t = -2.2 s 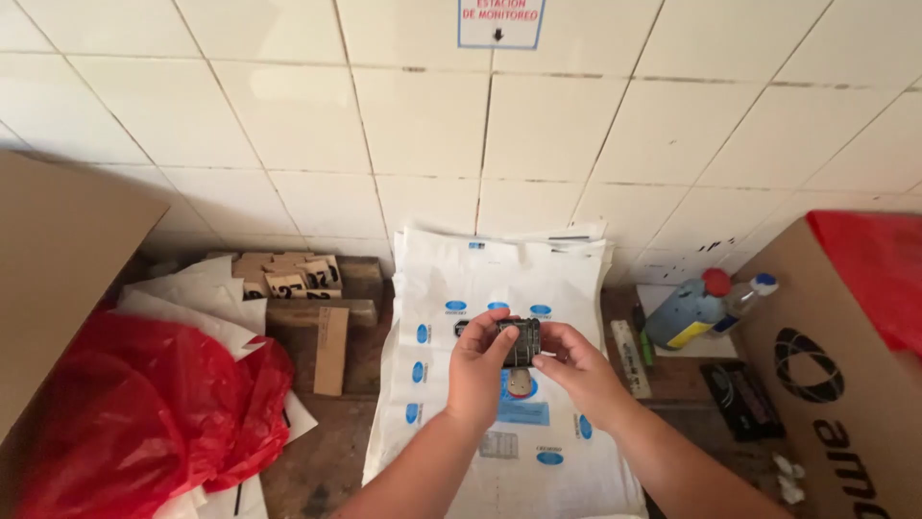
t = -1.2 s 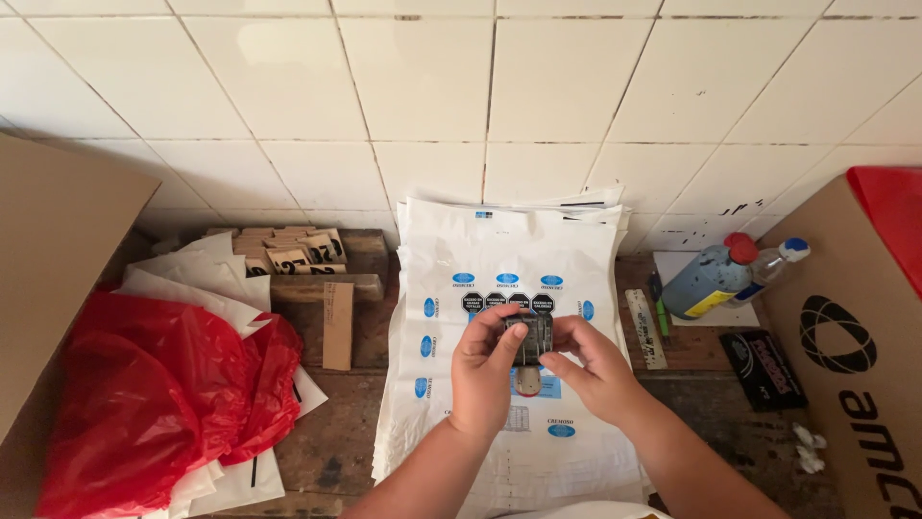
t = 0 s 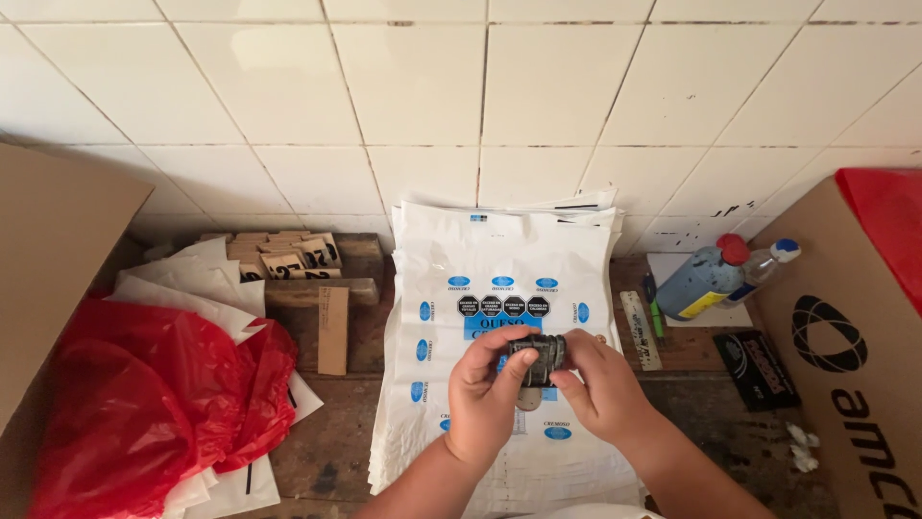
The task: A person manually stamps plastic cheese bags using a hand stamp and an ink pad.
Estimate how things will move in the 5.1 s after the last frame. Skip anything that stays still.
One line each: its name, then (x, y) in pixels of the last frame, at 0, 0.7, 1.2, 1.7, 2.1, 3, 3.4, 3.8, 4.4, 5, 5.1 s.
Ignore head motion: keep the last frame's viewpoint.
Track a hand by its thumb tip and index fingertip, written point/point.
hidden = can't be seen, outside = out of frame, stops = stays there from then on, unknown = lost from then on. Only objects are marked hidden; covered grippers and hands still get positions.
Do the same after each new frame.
date stamp with red and white handle: (536, 366) (556, 365) (556, 363) (555, 363) (554, 368) (529, 372) (516, 372) (520, 375) (516, 395) (510, 360) (507, 359)
black ink pad with hinged lid: (756, 371) (756, 371) (756, 371) (756, 371) (756, 371) (756, 371) (750, 349) (722, 359) (743, 374) (814, 382) (814, 382)
left hand: (528, 354)/(527, 335) (544, 380)/(542, 352) (545, 382)/(545, 355) (543, 380)/(546, 353) (542, 379)/(543, 355) (514, 353)/(512, 335) (499, 346)/(497, 331) (507, 349)/(503, 334) (498, 362)/(493, 349) (501, 325)/(496, 319) (499, 325)/(495, 319)
right hand: (558, 373)/(555, 366) (573, 389)/(570, 339) (572, 387)/(571, 337) (571, 383)/(569, 336) (565, 385)/(565, 344) (564, 401)/(568, 321) (724, 365)/(771, 345) (701, 383)/(730, 355) (788, 385)/(808, 371) (720, 284)/(765, 250) (713, 272)/(764, 240)

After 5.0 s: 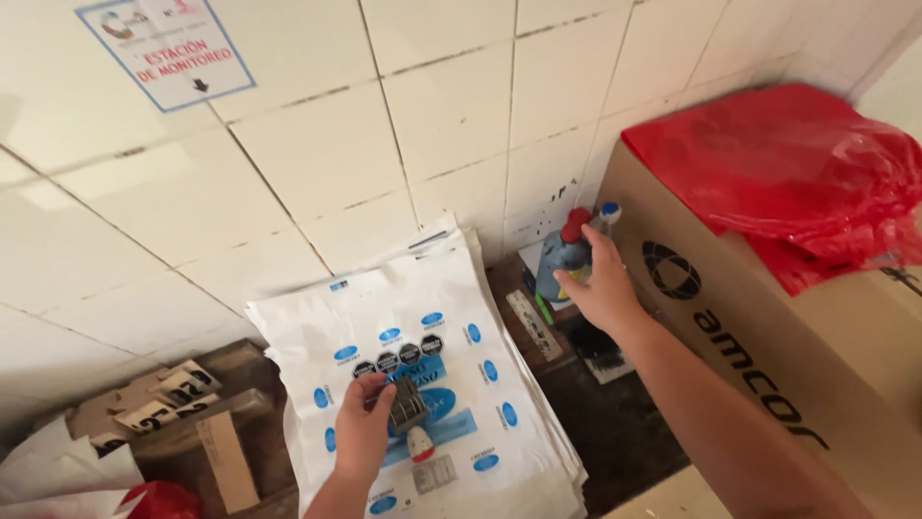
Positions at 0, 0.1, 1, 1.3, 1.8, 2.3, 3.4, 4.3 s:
blue ink bottle: (562, 267) (562, 267) (558, 268) (575, 269) (564, 379) (541, 405) (558, 432) (565, 425)
red bottle cap with applicator stick: (576, 223) (576, 223) (577, 227) (603, 237) (578, 341) (574, 372) (597, 398) (605, 398)
left hand: (389, 385)/(385, 380) (387, 386)/(385, 380) (385, 400)/(384, 409) (415, 415)/(405, 425) (561, 458)/(527, 354) (575, 441)/(529, 369) (581, 485)/(555, 397) (583, 475)/(553, 388)
right hand: (558, 272)/(584, 226) (550, 262)/(581, 217) (542, 268)/(575, 233) (561, 279)/(599, 234) (549, 412)/(567, 338) (552, 380)/(576, 376) (587, 412)/(584, 403) (587, 417)/(601, 415)

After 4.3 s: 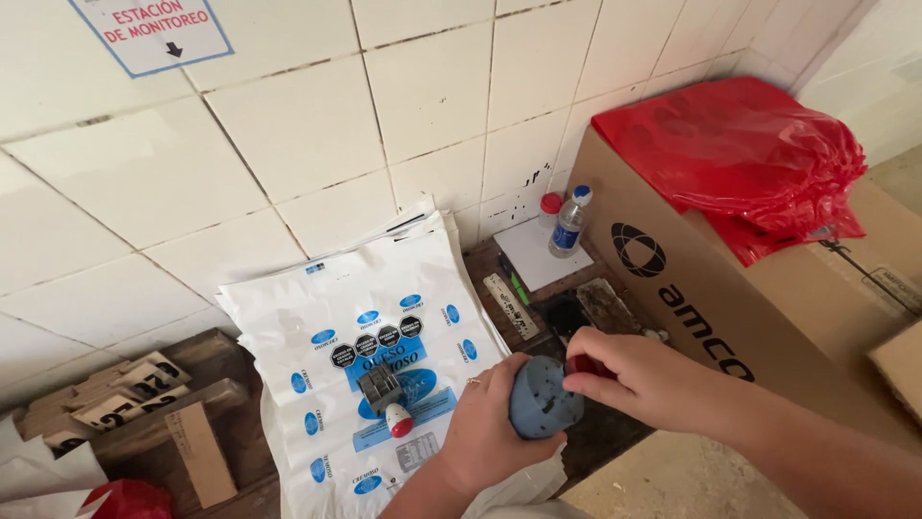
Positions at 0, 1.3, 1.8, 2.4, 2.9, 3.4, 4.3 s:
red bottle cap with applicator stick: (581, 369) (577, 364) (584, 374) (662, 333) (694, 335) (699, 335) (685, 342)
right hand: (568, 383)/(580, 382) (567, 385)/(569, 349) (594, 386)/(575, 381) (663, 359)/(642, 321) (694, 365)/(670, 314) (709, 354)/(682, 316) (695, 360)/(666, 322)

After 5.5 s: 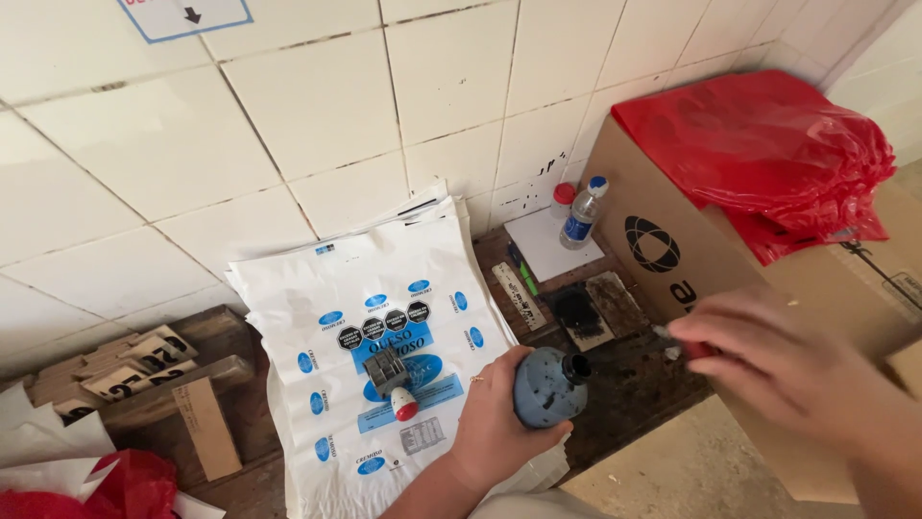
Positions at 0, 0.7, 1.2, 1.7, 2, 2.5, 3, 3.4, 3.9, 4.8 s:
blue ink bottle: (549, 388) (545, 385) (544, 382) (546, 387) (546, 386) (538, 384) (508, 372) (507, 369) (509, 370) (516, 374)
red bottle cap with applicator stick: (697, 347) (709, 360) (732, 360) (721, 331) (698, 344) (741, 316) (634, 274) (617, 278) (612, 281) (607, 286)
left hand: (568, 426)/(531, 351) (565, 423)/(526, 348) (566, 422)/(525, 346) (565, 425)/(530, 352) (565, 423)/(529, 352) (560, 420)/(523, 349) (540, 402)/(485, 341) (538, 399)/(485, 340) (539, 399)/(486, 341) (546, 403)/(493, 344)
right hand: (702, 367)/(679, 328) (712, 378)/(697, 341) (731, 377)/(718, 337) (729, 350)/(707, 310) (703, 358)/(682, 327) (748, 335)/(737, 295) (634, 285)/(624, 265) (616, 286)/(605, 270) (612, 288)/(600, 272) (611, 296)/(597, 277)

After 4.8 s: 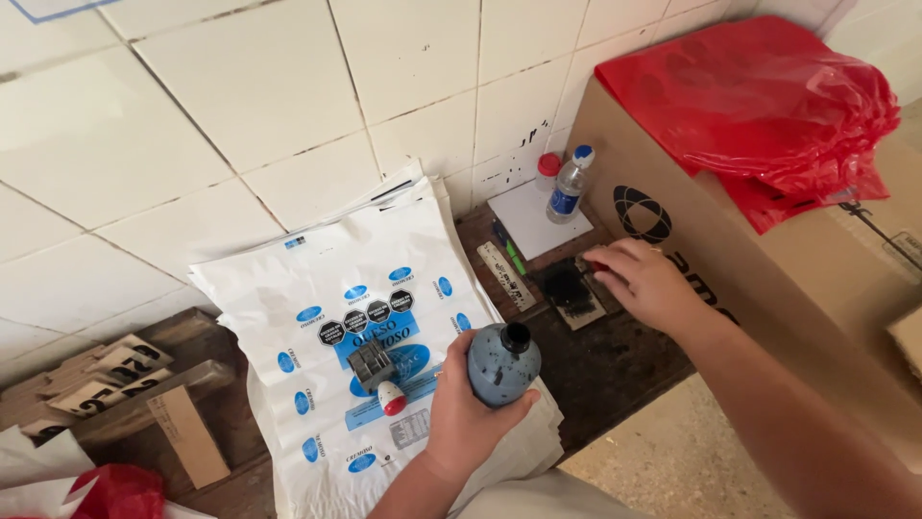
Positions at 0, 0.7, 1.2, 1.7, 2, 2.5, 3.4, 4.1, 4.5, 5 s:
blue ink bottle: (503, 365) (503, 367) (506, 368) (528, 382) (531, 386) (533, 386) (537, 389) (533, 389) stops
red bottle cap with applicator stick: (596, 265) (598, 265) (668, 257) (590, 361) (571, 370) (570, 370) (581, 367) (575, 375) (576, 383) (569, 370)
left hand: (535, 394)/(478, 334) (533, 397)/(482, 334) (534, 399)/(487, 335) (550, 419)/(509, 348) (553, 424)/(515, 352) (549, 417)/(515, 355) (549, 429)/(521, 356) (525, 426)/(513, 358) (521, 423)/(514, 359) (521, 422)/(503, 353)
right hand: (601, 275)/(586, 256) (601, 276)/(586, 257) (662, 280)/(651, 237) (597, 384)/(570, 347) (589, 380)/(557, 363) (581, 387)/(556, 362) (575, 384)/(577, 370) (575, 396)/(570, 378) (570, 410)/(545, 374) (552, 401)/(540, 351)

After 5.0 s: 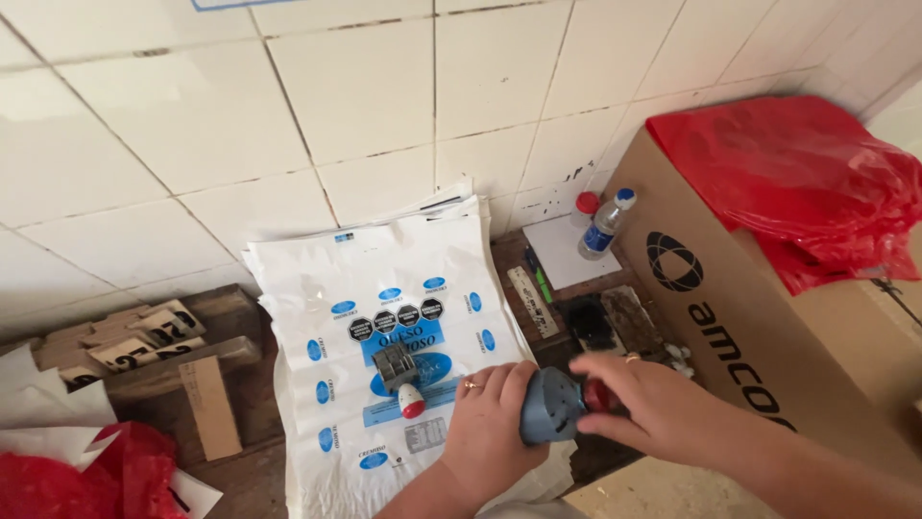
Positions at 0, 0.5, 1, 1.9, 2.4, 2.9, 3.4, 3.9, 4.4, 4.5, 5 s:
date stamp with red and white handle: (399, 376) (399, 376) (395, 366) (466, 411) (611, 291) (608, 290) (605, 293) (600, 293) (592, 299) (592, 298) (597, 306)
blue ink bottle: (550, 407) (551, 357) (546, 228) (554, 221) stops
red bottle cap with applicator stick: (596, 395) (597, 327) (568, 195) (573, 182) stops
left hand: (544, 440)/(535, 369) (565, 428)/(522, 333) (439, 399)/(417, 375) (477, 424)/(466, 389) (456, 445)/(439, 410) (453, 444)/(439, 411) (455, 451)/(441, 416) (458, 466)/(445, 425) stops
right hand: (579, 422)/(570, 374) (573, 341)/(579, 331) (556, 200)/(569, 201) (475, 419)/(447, 380) (616, 297)/(630, 271) (614, 296)/(622, 272) (608, 296)/(617, 275) (608, 295)/(605, 268) (601, 300)/(597, 272) (600, 300)/(596, 272) (606, 313)/(608, 286)

